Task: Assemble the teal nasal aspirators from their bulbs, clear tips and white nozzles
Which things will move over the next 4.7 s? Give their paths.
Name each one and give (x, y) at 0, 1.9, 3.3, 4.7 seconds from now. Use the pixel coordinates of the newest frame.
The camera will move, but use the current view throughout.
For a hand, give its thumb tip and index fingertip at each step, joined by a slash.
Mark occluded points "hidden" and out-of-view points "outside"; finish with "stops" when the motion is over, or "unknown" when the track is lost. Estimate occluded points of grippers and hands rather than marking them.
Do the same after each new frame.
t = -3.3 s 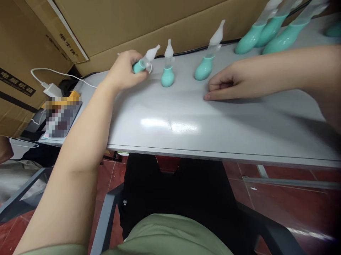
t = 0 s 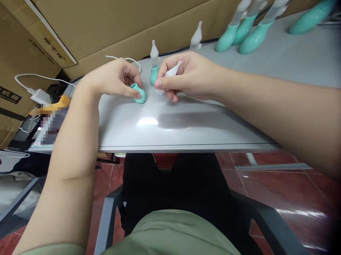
clear connector tip: (160, 86) (147, 98) (137, 92) (140, 92)
white nozzle: (173, 72) hidden (142, 123) (142, 123)
right hand: (141, 86)/(160, 85) (140, 96)/(156, 91) (135, 98)/(147, 95) (137, 94)/(152, 96)

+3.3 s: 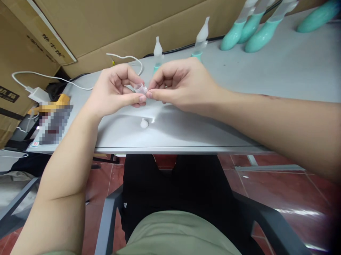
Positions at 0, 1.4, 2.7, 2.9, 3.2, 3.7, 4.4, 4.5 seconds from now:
clear connector tip: (140, 91) (143, 91) (141, 100) (141, 100) (137, 99) (137, 105) stops
small clear valve plug: hidden hidden (148, 101) (148, 101) (153, 97) (151, 109) hidden hidden
left hand: (153, 103)/(136, 88) (156, 103)/(140, 90) (147, 115)/(142, 99) (146, 116)/(143, 101) (146, 114)/(139, 101) (139, 114)/(138, 106) (144, 119)/(138, 103) (144, 129)/(142, 115)
right hand: (138, 98)/(150, 95) (141, 93)/(155, 96) (143, 103)/(152, 102) (143, 106)/(153, 104) (146, 104)/(155, 99) (155, 108)/(153, 108) stops

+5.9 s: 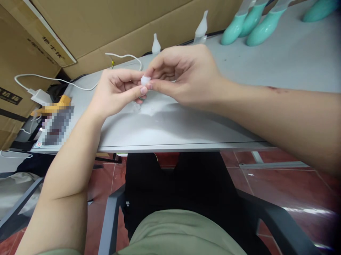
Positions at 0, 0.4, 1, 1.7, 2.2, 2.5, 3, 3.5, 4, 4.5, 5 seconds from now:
white nozzle: (145, 81) (147, 85) (145, 82) (145, 82) (144, 80) (144, 80) (146, 84) (145, 87) (146, 86) (134, 92) (138, 117)
tiny clear nozzle cap: hidden hidden hidden hidden hidden hidden hidden hidden hidden (151, 97) (151, 117)
left hand: (156, 92)/(145, 84) (155, 94)/(145, 88) (159, 87)/(141, 86) (156, 87)/(139, 85) (155, 87)/(139, 86) (154, 83)/(140, 84) (158, 92)/(144, 88) (152, 98)/(147, 88) (148, 96)/(151, 86) (139, 96)/(143, 89) (135, 121)/(136, 123)
right hand: (139, 90)/(147, 85) (140, 99)/(149, 85) (139, 96)/(146, 87) (139, 95)/(148, 83) unknown

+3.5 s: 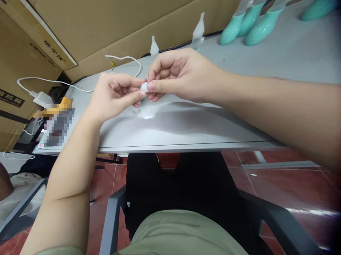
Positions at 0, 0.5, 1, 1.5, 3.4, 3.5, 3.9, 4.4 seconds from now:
white nozzle: (144, 88) (145, 87) (133, 93) (138, 118) stops
teal aspirator bulb: hidden hidden (157, 72) (157, 72) (172, 68) (173, 71) (171, 78) (170, 84)
clear connector tip: (156, 59) (156, 59) (156, 59) (156, 59) (160, 60) (158, 64) (159, 76) (157, 84)
white nozzle: (154, 47) (154, 47) (154, 47) (154, 47) (149, 57) (148, 64) (147, 70) hidden
tiny clear nozzle cap: hidden hidden (150, 98) (150, 118) (154, 117) stops
left hand: (151, 99)/(146, 89) (146, 97)/(150, 87) (138, 97)/(142, 91) (135, 122)/(136, 123) (162, 65)/(153, 60) unknown
right hand: (134, 95)/(151, 84) (145, 86)/(151, 81) (152, 99)/(149, 101) (156, 113)/(154, 121) (155, 78)/(170, 79) (155, 81)/(169, 82) (158, 87)/(158, 88) (158, 97)/(162, 94)

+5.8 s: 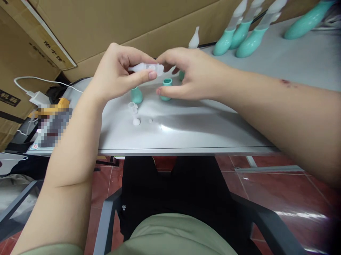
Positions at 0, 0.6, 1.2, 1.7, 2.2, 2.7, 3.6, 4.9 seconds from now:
clear connector tip: (155, 69) (167, 60) (171, 69) (167, 54) (164, 63) (161, 69) (160, 56) (155, 64)
white nozzle: (139, 68) (148, 71) (161, 74) (161, 94) (170, 117) (175, 121) stops
left hand: (154, 78)/(157, 72) (156, 64)/(144, 80) (170, 87)/(152, 86) (159, 106)/(163, 98) (161, 118)/(161, 124) (173, 118)/(176, 113) (162, 71)/(161, 59) (164, 70)/(163, 61)
right hand: (156, 91)/(152, 74) (140, 75)/(161, 69) (169, 82)/(156, 71) (157, 58)/(161, 54) (154, 74)/(162, 58) (153, 78)/(157, 68) (153, 53)/(169, 50) (156, 69)/(162, 67)

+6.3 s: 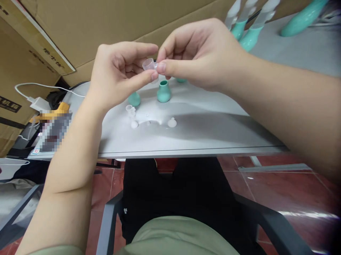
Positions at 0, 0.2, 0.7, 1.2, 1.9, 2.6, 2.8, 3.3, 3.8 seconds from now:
clear connector tip: (150, 67) (150, 68) (152, 71) (155, 72) (163, 105) hidden hidden hidden (162, 107)
white nozzle: (172, 123) (172, 123) (172, 123) (172, 123) (172, 123) (172, 123) (172, 123) (178, 111) (175, 78)
small clear valve plug: hidden hidden hidden (164, 69) (175, 109) hidden hidden hidden hidden
left hand: (175, 77)/(170, 50) (206, 88)/(211, 37) (164, 89)/(172, 72) (158, 86)/(164, 68) (158, 111)/(163, 111) (169, 118)/(174, 115) (164, 120)/(166, 128) (171, 111)/(173, 119) (177, 82)/(168, 80)
right hand: (146, 77)/(158, 72) (149, 74)/(158, 70) (161, 70)/(159, 74) (165, 72)/(165, 74) (181, 110)/(176, 109) (181, 100)/(181, 101) (181, 101)/(180, 102) (178, 99)/(181, 98) (165, 90)/(174, 79)

